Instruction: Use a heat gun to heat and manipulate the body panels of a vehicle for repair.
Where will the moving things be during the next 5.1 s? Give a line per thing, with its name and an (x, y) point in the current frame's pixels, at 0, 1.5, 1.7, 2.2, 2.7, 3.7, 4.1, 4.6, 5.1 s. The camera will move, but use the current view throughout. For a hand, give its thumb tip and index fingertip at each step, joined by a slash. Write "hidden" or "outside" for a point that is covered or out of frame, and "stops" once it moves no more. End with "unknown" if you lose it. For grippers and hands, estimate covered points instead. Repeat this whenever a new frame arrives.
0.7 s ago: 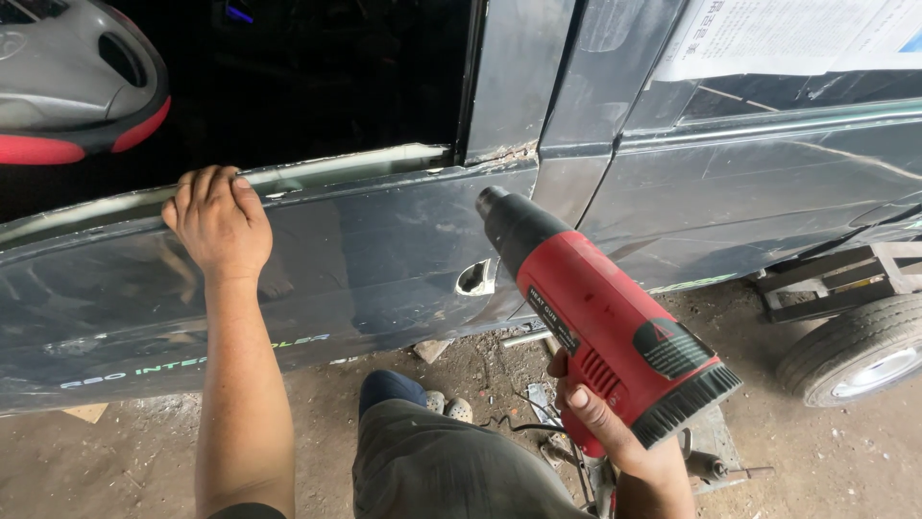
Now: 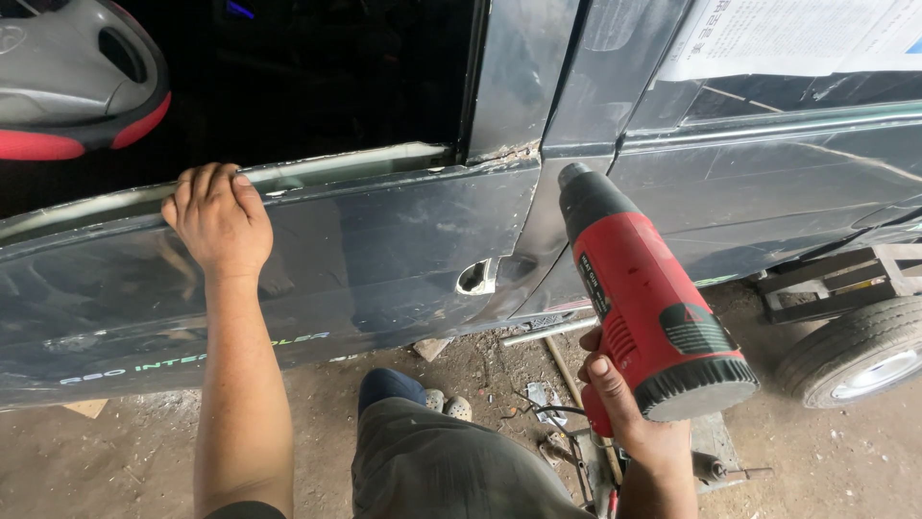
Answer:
red and black heat gun: (645, 300) (616, 310) (604, 316) (649, 300) (617, 307) (641, 301) (604, 315) (644, 298) (603, 311)
right hand: (592, 361)/(597, 338) (577, 377)/(583, 342) (572, 387)/(577, 343) (599, 365)/(601, 333) (580, 373)/(583, 342) (590, 361)/(593, 337) (568, 387)/(575, 341) (590, 361)/(595, 335) (569, 381)/(579, 338)

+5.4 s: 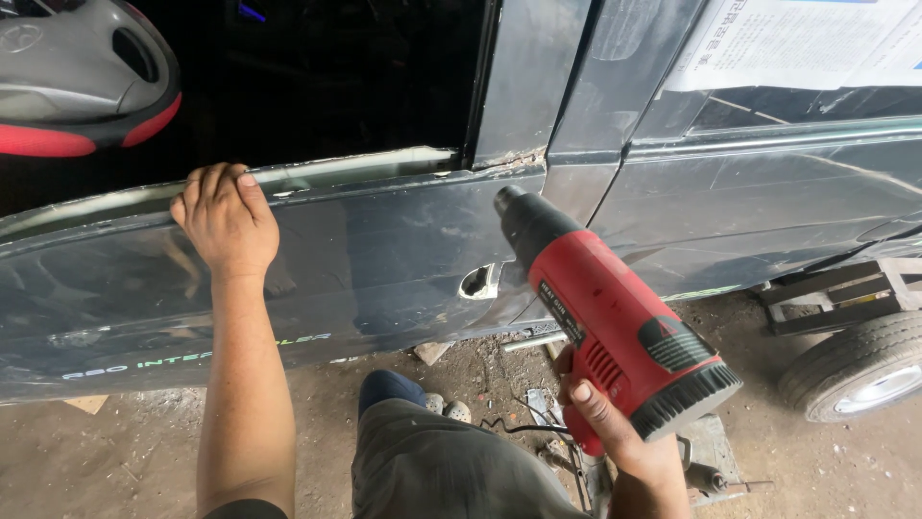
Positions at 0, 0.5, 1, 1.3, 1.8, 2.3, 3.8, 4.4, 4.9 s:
red and black heat gun: (611, 317) (639, 305) (593, 311) (633, 298) (607, 303) (615, 302) (625, 291) (633, 280) (610, 263)
left hand: (242, 180)/(244, 173) (245, 180)/(246, 174) (205, 165)/(205, 185) (200, 169)/(207, 184) (204, 170)/(211, 180) (203, 176)/(211, 182) (229, 168)/(231, 181) (235, 174)/(237, 183) (225, 176)/(230, 181)
right hand: (574, 391)/(581, 347) (590, 364)/(599, 337) (562, 385)/(569, 340) (581, 363)/(592, 329) (570, 370)/(584, 333) (572, 371)/(578, 338) (586, 354)/(594, 313) (586, 342)/(607, 308) (575, 335)/(589, 294)

